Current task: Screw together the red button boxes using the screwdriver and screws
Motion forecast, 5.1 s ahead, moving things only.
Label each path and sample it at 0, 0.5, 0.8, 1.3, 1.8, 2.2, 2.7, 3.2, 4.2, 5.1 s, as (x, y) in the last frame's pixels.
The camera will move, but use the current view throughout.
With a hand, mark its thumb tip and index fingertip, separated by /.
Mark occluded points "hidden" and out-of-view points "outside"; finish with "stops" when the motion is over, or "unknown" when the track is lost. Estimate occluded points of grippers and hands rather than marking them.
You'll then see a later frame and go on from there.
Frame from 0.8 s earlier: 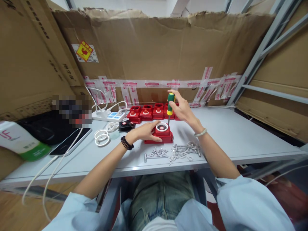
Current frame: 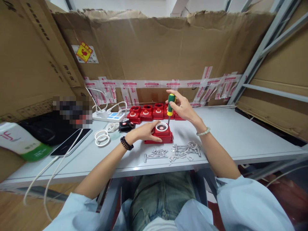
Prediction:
green and yellow screwdriver: (170, 108) (170, 109) (169, 109) (170, 109) (170, 108) (171, 109) (170, 109) (180, 116) (180, 125) (182, 119)
right hand: (168, 102)/(164, 93) (165, 102)/(165, 96) (165, 103)/(164, 96) (165, 104)/(166, 97) (166, 104)/(168, 95) (167, 105)/(169, 97) (164, 110)/(167, 98) (175, 112)/(183, 100) (173, 123)/(183, 111) (175, 115)/(186, 105)

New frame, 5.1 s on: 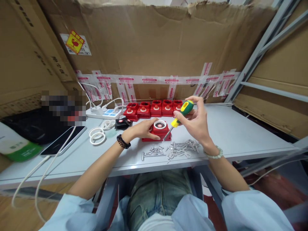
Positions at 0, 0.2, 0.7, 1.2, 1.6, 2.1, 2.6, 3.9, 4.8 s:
green and yellow screwdriver: (180, 116) (187, 110) (186, 113) (173, 113) (170, 112) (169, 112) (170, 112) stops
silver screw: (163, 141) (168, 133) (169, 132) (169, 132) (168, 132) (168, 132) (168, 133) (169, 133) hidden
right hand: (174, 112)/(186, 102) (181, 106)/(193, 96) (180, 108)/(192, 100) (166, 111)/(169, 100) (164, 108)/(164, 98) (164, 109)/(163, 97) (166, 109)/(164, 96) (167, 111)/(167, 96) (166, 111)/(167, 99)

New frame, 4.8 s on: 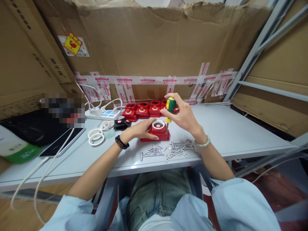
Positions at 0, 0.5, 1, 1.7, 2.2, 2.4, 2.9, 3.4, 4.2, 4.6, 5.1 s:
green and yellow screwdriver: (170, 112) (169, 112) (170, 112) (168, 112) (168, 112) (170, 111) (165, 116) (161, 119) (156, 102) (155, 103) (153, 104)
left hand: (160, 139)/(159, 124) (160, 138)/(159, 123) (160, 139)/(159, 123) (159, 139)/(160, 122) (160, 139)/(160, 123) (159, 139)/(160, 122) (149, 138)/(149, 126) (149, 138)/(149, 125) (156, 139)/(155, 125) stops
right hand: (164, 111)/(165, 99) (163, 112)/(163, 97) (164, 110)/(166, 98) (162, 113)/(162, 99) (162, 113)/(164, 99) (163, 112)/(166, 98) (160, 115)/(162, 101) (154, 120)/(154, 108) (152, 98)/(156, 87) (150, 100)/(153, 89) (149, 102)/(152, 91)

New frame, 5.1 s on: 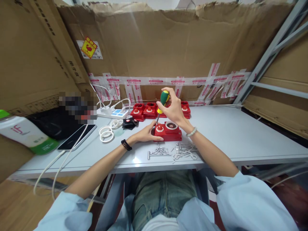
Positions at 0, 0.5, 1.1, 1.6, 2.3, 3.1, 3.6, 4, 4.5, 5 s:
green and yellow screwdriver: (162, 105) (158, 107) (156, 106) (157, 105) (156, 106) (158, 106) (157, 106) (157, 107) (159, 106) (160, 107)
right hand: (158, 103)/(161, 92) (151, 106)/(153, 92) (153, 104)/(152, 92) (156, 103)/(153, 91) (153, 104)/(151, 92) (154, 106)/(155, 91) (155, 105)/(155, 92) (155, 106)/(154, 92) (158, 107)/(155, 91) (158, 107)/(156, 93)

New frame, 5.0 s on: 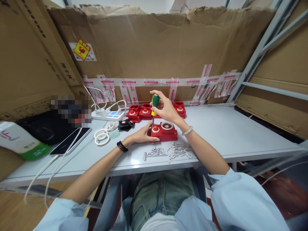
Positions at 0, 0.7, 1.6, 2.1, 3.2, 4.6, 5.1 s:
green and yellow screwdriver: (154, 108) (154, 108) (152, 121) (153, 120) (162, 108) (149, 114) (152, 111)
silver screw: hidden hidden hidden (156, 138) (153, 128) (151, 131) (151, 131)
left hand: (159, 140)/(157, 123) (159, 140)/(157, 124) (159, 135)/(157, 125) (156, 132)/(153, 125) (160, 135)/(156, 123) stops
right hand: (153, 108)/(150, 94) (149, 107)/(152, 97) (148, 122)/(147, 111) (149, 122)/(148, 111) (157, 107)/(163, 97) (145, 117)/(143, 104) (146, 112)/(147, 99)

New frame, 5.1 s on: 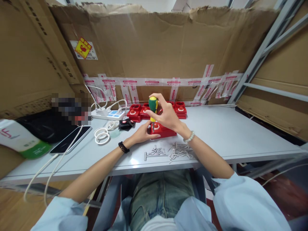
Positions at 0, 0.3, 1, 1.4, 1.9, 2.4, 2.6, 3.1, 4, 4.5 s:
left hand: (160, 135)/(156, 126) (160, 136)/(157, 125) (160, 135)/(157, 126) (155, 124)/(152, 127) (155, 124)/(153, 126) (156, 126)/(154, 127) (157, 126)/(153, 125) (157, 126)/(155, 126) (159, 133)/(158, 120) (159, 135)/(158, 123)

